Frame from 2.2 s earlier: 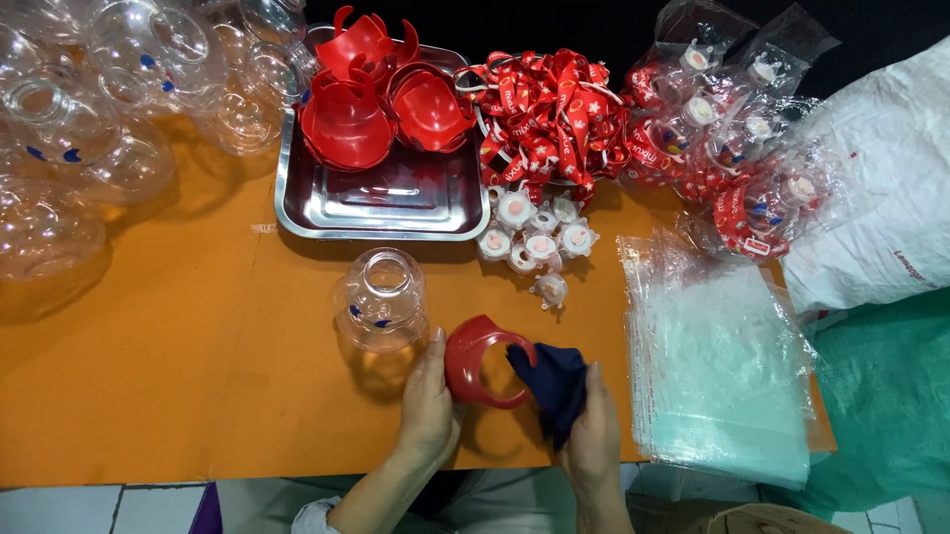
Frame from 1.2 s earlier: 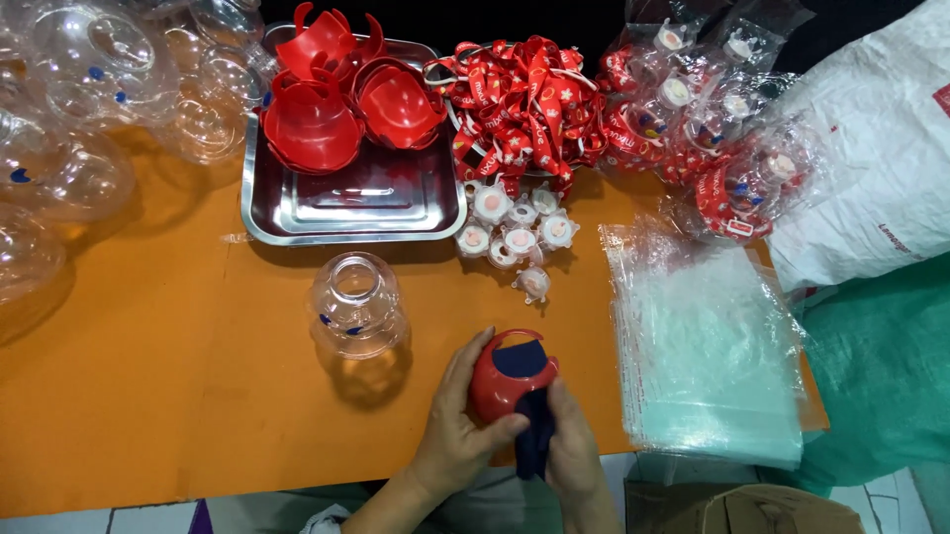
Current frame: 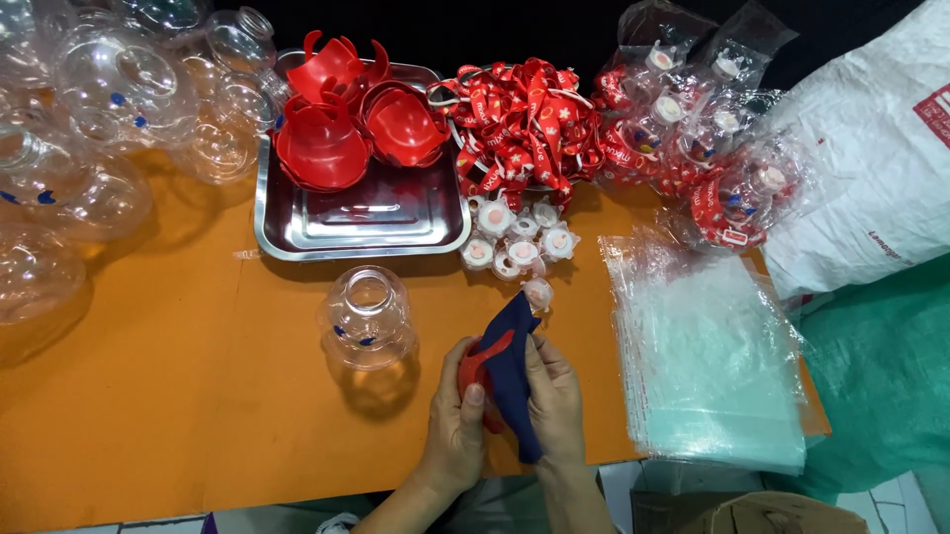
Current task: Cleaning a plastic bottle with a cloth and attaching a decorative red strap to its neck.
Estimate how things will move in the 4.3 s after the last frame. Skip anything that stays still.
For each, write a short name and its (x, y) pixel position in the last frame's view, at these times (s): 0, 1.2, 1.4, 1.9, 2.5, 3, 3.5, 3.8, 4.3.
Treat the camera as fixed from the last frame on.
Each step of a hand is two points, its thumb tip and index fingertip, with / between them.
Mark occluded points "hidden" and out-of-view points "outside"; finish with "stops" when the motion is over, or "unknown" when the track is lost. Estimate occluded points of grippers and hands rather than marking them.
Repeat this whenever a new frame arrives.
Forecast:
red plastic bottle cover: (479, 374) (465, 378) (467, 381) (472, 383) (484, 383) (475, 382) (467, 374) (458, 380) (471, 376)
dark blue cloth: (511, 371) (477, 383) (475, 398) (479, 380) (543, 377) (487, 391) (480, 374) (465, 395) (491, 405)
left hand: (474, 384)/(479, 342) (435, 361)/(479, 340) (435, 362)/(490, 354) (443, 368)/(488, 348) (490, 405)/(470, 346) (450, 371)/(490, 349) (445, 366)/(481, 347) (425, 365)/(477, 362) (463, 367)/(488, 345)
right hand: (526, 341)/(510, 337) (475, 385)/(484, 395) (471, 398)/(489, 413) (475, 383)/(482, 394) (539, 343)/(526, 322) (484, 361)/(490, 372) (479, 365)/(484, 372) (458, 399)/(460, 413) (467, 428)/(465, 409)

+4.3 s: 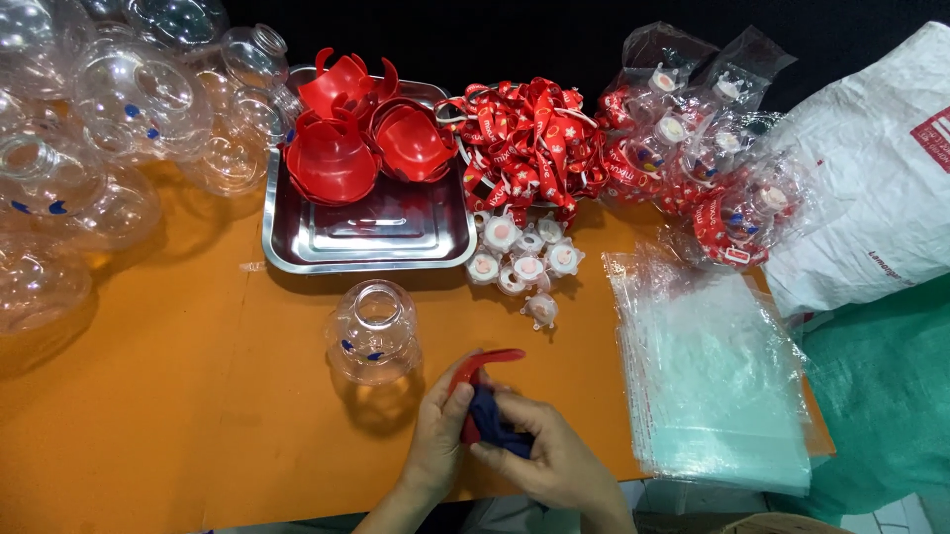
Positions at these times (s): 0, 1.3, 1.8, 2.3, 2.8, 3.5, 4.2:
red plastic bottle cover: (472, 392) (488, 381) (473, 389) (493, 369) (479, 384) (520, 418) (513, 389)
dark blue cloth: (493, 421) (514, 333) (490, 349) (470, 371) (510, 374) (538, 397) (525, 386)
left hand: (465, 382)/(489, 360) (451, 376)/(496, 360) (441, 379)/(479, 365) (439, 382)/(477, 364) (457, 399)/(503, 386) (536, 444)/(527, 448) (510, 430)/(526, 387)
right hand: (469, 444)/(467, 424) (505, 384)/(512, 337) (500, 404)/(504, 344) (468, 442)/(490, 364) (515, 414)/(525, 366) (544, 369)/(548, 409) (525, 455)/(524, 388)

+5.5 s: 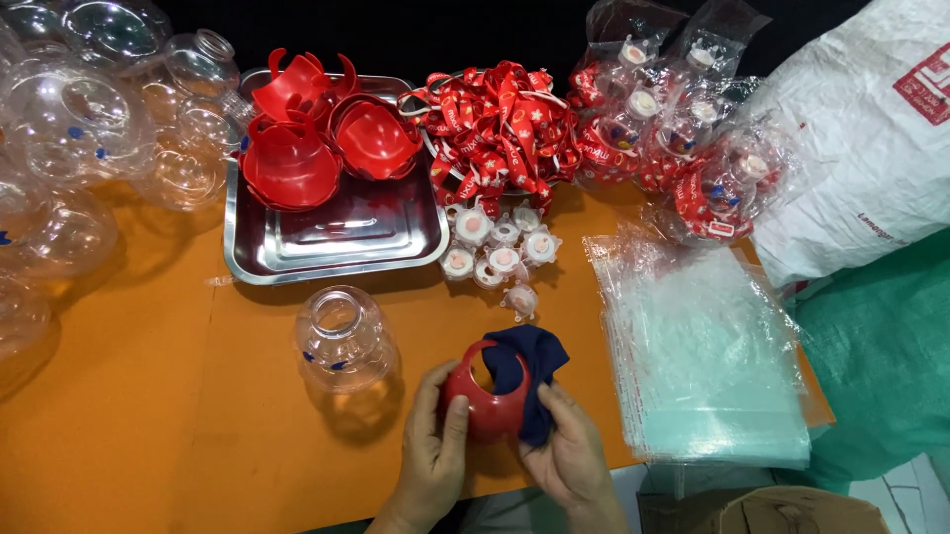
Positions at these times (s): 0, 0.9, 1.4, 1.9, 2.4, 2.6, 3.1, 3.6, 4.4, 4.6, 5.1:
red plastic bottle cover: (485, 398) (441, 412) (436, 413) (442, 408) (467, 388) (452, 383) (439, 387) (447, 396) (448, 418) (451, 422) (479, 435)
dark blue cloth: (528, 371) (451, 404) (439, 422) (455, 442) (516, 386) (483, 393) (475, 357) (463, 353) (452, 386) (469, 392) (498, 409)
left hand: (462, 402)/(466, 369) (414, 390)/(455, 378) (402, 389)/(455, 376) (415, 386)/(464, 377) (446, 378)/(466, 367) (433, 375)/(461, 368) (402, 377)/(421, 424) (407, 392)/(454, 380) (397, 417)/(452, 383) (406, 431)/(470, 422) (494, 463)/(482, 472)
right hand: (541, 383)/(521, 363) (459, 415)/(446, 394) (440, 449)/(426, 434) (433, 478)/(444, 447) (505, 392)/(498, 376) (486, 433)/(477, 382) (458, 392)/(462, 337) (469, 400)/(470, 337) (456, 411)/(451, 372) (467, 404)/(481, 353) (505, 393)/(517, 435)

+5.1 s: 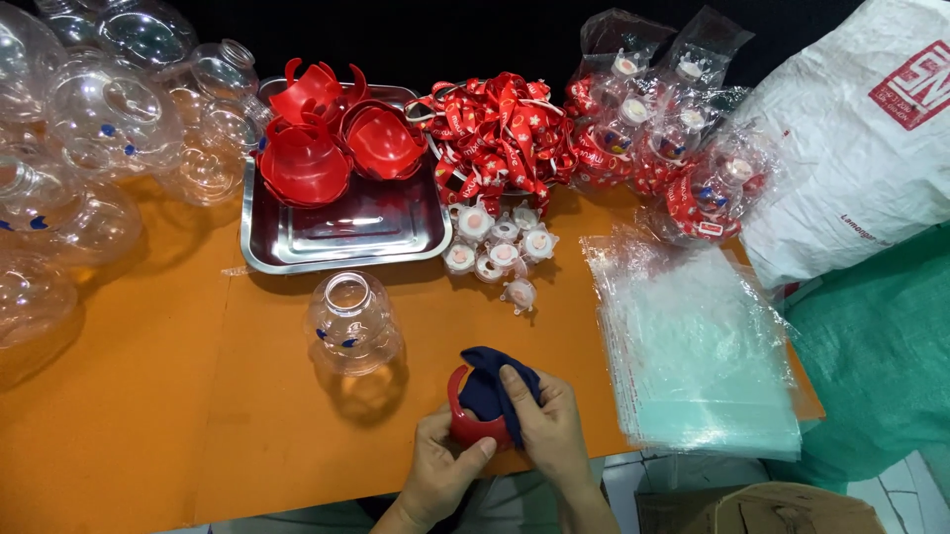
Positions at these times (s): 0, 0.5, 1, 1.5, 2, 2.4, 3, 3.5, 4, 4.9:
red plastic bottle cover: (478, 412) (497, 416) (498, 430) (500, 445) (495, 433) (488, 425) (460, 440) (461, 447) (456, 442) (473, 398)
dark blue cloth: (496, 387) (550, 368) (481, 411) (498, 395) (535, 380) (520, 372) (451, 425) (495, 385) (457, 436) (524, 383)
left hand: (491, 438)/(480, 447) (510, 432)/(493, 450) (525, 460)/(506, 457) (529, 468)/(506, 473) (510, 455)/(489, 463) (473, 427)/(486, 399) (418, 390)/(462, 379) (447, 390)/(464, 357) (445, 385)/(481, 372) (443, 382)/(470, 363)
right hand: (502, 372)/(513, 411) (558, 371)/(543, 363) (477, 420)/(466, 392) (490, 375)/(520, 413) (551, 344)/(532, 362) (522, 381)/(515, 370) (447, 446)/(440, 441) (495, 384)/(493, 355) (458, 447)/(444, 442) (506, 381)/(502, 355)

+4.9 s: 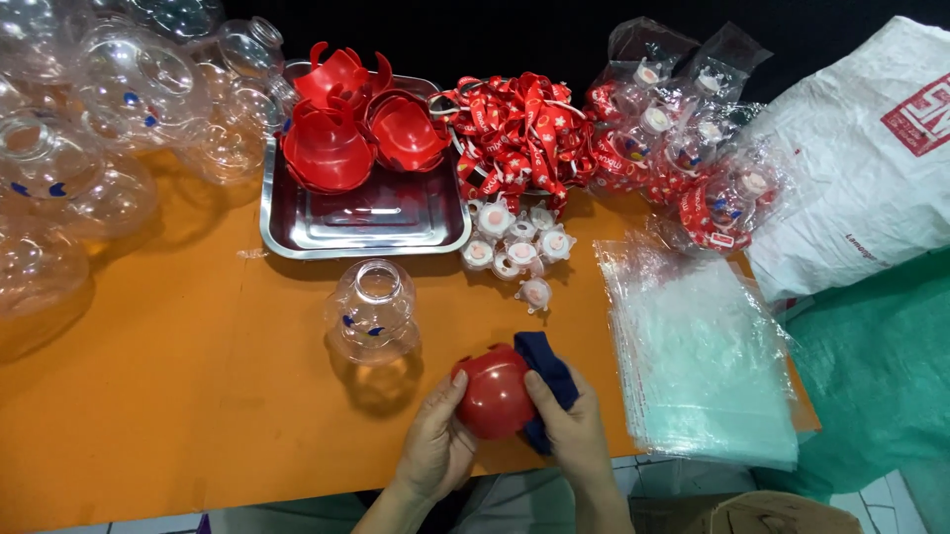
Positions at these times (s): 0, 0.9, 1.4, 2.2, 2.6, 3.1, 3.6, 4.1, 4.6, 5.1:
red plastic bottle cover: (493, 392) (467, 372) (462, 371) (490, 389) (516, 391) (499, 413) (476, 389) (472, 383) (471, 376) (453, 381)
dark blue cloth: (545, 380) (491, 360) (490, 360) (520, 399) (549, 404) (521, 451) (467, 419) (474, 407) (460, 415) (483, 376)
left hand: (465, 374)/(490, 357) (472, 399)/(474, 371) (456, 386)/(485, 367) (465, 385)/(495, 387) (492, 393)/(500, 357) (473, 386)/(501, 363) (450, 384)/(492, 356) (443, 379)/(474, 370) (425, 369)/(504, 372) (423, 369)/(473, 353)
right hand: (529, 376)/(521, 351) (477, 409)/(498, 346) (477, 424)/(496, 348) (537, 374)/(513, 373) (570, 384)/(540, 407) (489, 420)/(482, 409) (459, 446)/(457, 439) (467, 395)/(473, 386) (453, 458)/(439, 423) (432, 453)/(446, 363)

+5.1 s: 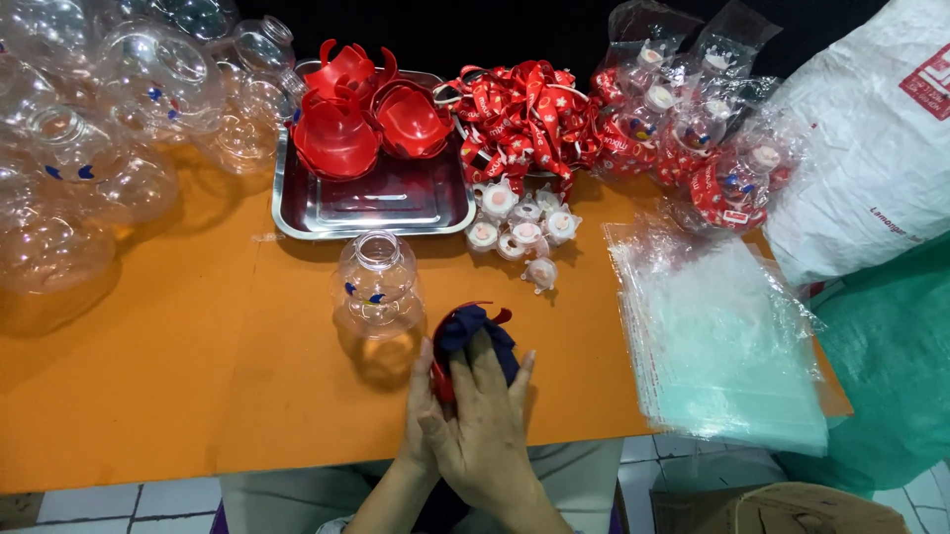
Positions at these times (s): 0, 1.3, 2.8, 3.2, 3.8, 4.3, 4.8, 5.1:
red plastic bottle cover: (451, 356) (470, 363) (495, 365) (493, 366) (483, 358) (512, 351) (510, 349) (503, 356)
dark blue cloth: (475, 341) (484, 372) (529, 347) (525, 349) (492, 391) (572, 384) (557, 351) (533, 326)
left hand: (421, 343)/(471, 329) (449, 367)/(480, 335) (485, 368)/(496, 329) (479, 368)/(501, 334) (465, 362)/(481, 323) (470, 349)/(496, 331) (480, 357)/(508, 348) (487, 367)/(498, 387)
right hand: (422, 411)/(440, 332) (471, 364)/(467, 347) (527, 325)/(536, 320) (523, 330)/(536, 331) (470, 410)/(471, 352) (554, 355)/(545, 342) (562, 338)/(549, 316) (538, 346)/(542, 310)

